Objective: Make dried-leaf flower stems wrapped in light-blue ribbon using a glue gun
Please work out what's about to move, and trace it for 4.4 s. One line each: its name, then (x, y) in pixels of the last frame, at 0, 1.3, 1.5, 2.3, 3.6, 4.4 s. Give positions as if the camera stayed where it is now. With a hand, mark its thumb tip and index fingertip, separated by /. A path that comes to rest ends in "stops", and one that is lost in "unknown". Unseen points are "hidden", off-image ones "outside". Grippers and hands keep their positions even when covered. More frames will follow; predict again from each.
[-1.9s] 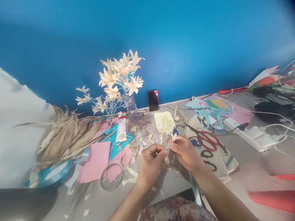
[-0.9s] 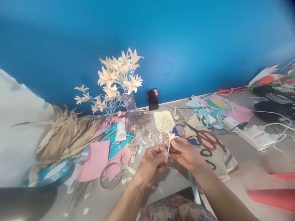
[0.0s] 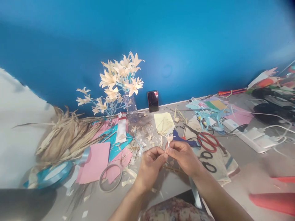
dried-leaf flower with light-blue ribbon-wrapped stem: (168, 144) (168, 142) (170, 142) (157, 137) (157, 137) (160, 132)
left hand: (169, 152)/(165, 160) (170, 153)/(166, 159) (170, 155)/(166, 159) (157, 140)/(157, 144) stops
right hand: (167, 148)/(169, 154) (167, 148)/(169, 152) (170, 147)/(167, 151) (154, 140)/(159, 143) (156, 140)/(158, 144) (156, 138)/(161, 142)

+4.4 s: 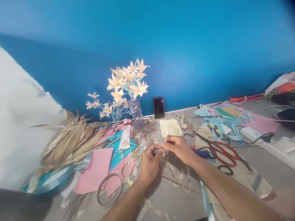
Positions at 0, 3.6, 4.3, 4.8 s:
dried-leaf flower with light-blue ribbon-wrapped stem: (166, 138) (166, 153) (173, 143) (174, 140)
blue hot glue gun: (198, 153) hidden (205, 153) (205, 153)
left hand: (164, 148)/(164, 152) (157, 157)/(165, 157) (157, 162)/(167, 159) (166, 152)/(162, 154)

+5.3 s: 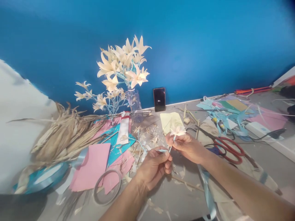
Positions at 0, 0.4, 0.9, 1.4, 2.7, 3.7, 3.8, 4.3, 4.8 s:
left hand: (171, 152)/(168, 155) (168, 148)/(165, 153) (168, 152)/(165, 153) (166, 149)/(161, 151) (171, 153)/(169, 155) (171, 154)/(167, 156) (172, 155)/(167, 157) (169, 151)/(166, 155) (170, 151)/(165, 155)
right hand: (173, 143)/(170, 148) (168, 146)/(168, 146) (169, 146)/(169, 150) (167, 146)/(169, 147) (168, 150)/(172, 152) (169, 149)/(171, 152) (171, 149)/(171, 153) (168, 147)/(171, 151) (170, 150)/(169, 151)

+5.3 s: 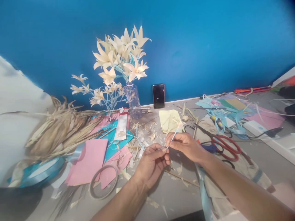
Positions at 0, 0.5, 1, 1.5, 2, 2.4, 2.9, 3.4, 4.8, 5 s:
dried-leaf flower with light-blue ribbon-wrapped stem: (174, 136) (176, 138) (177, 134) (176, 133) (177, 135) (178, 135) (173, 132) (167, 132) (150, 136) (150, 137)
left hand: (168, 150)/(165, 153) (167, 148)/(164, 152) (164, 152)/(169, 153) (165, 152)/(172, 153) (167, 147)/(165, 150) (169, 148)/(166, 153) (167, 147)/(164, 152) (165, 146)/(163, 149) (161, 145)/(160, 148) (160, 146)/(160, 150)
right hand: (168, 144)/(168, 148) (168, 145)/(167, 146) (167, 142)/(170, 145) (167, 141)/(168, 145) (168, 143)/(168, 145) (168, 143)/(168, 146) (167, 142)/(167, 144) (165, 148)/(168, 153) (164, 147)/(165, 152) (163, 146)/(166, 151)

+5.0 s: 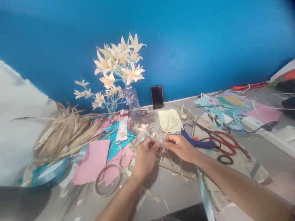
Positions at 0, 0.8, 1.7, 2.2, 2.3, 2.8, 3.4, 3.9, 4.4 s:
blue hot glue gun: (195, 142) (192, 144) (188, 159) (188, 159) (190, 157) (192, 160) (185, 155) (190, 139) (194, 142)
left hand: (160, 143)/(160, 147) (160, 142)/(157, 146) (160, 142)/(157, 144) (160, 142)/(157, 144) (160, 142)/(157, 145) (160, 142)/(157, 144) (158, 141)/(155, 143) (157, 140)/(155, 142) (159, 141)/(158, 143)
right hand: (162, 143)/(165, 148) (201, 143)/(197, 140) (191, 164)/(193, 162) (194, 166)/(197, 163) (193, 165)/(196, 163) (196, 167)/(198, 165) (189, 162)/(194, 162) (193, 138)/(186, 136) (165, 147)/(167, 150)

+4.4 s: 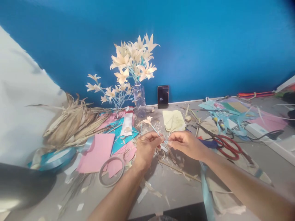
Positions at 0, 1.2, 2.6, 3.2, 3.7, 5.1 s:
dried-leaf flower with light-blue ribbon-wrapped stem: (154, 130) (150, 133) (152, 130) (155, 131) (159, 128) (175, 131)
left hand: (165, 138)/(163, 140) (159, 140)/(156, 146) (161, 137)/(158, 144) (165, 138)/(163, 144) (172, 140)/(177, 141) (175, 146)/(175, 148)
right hand: (170, 144)/(172, 148) (166, 146)/(166, 151) (173, 137)/(174, 142) (170, 141)/(170, 148) (170, 137)/(171, 152) (172, 138)/(170, 144)

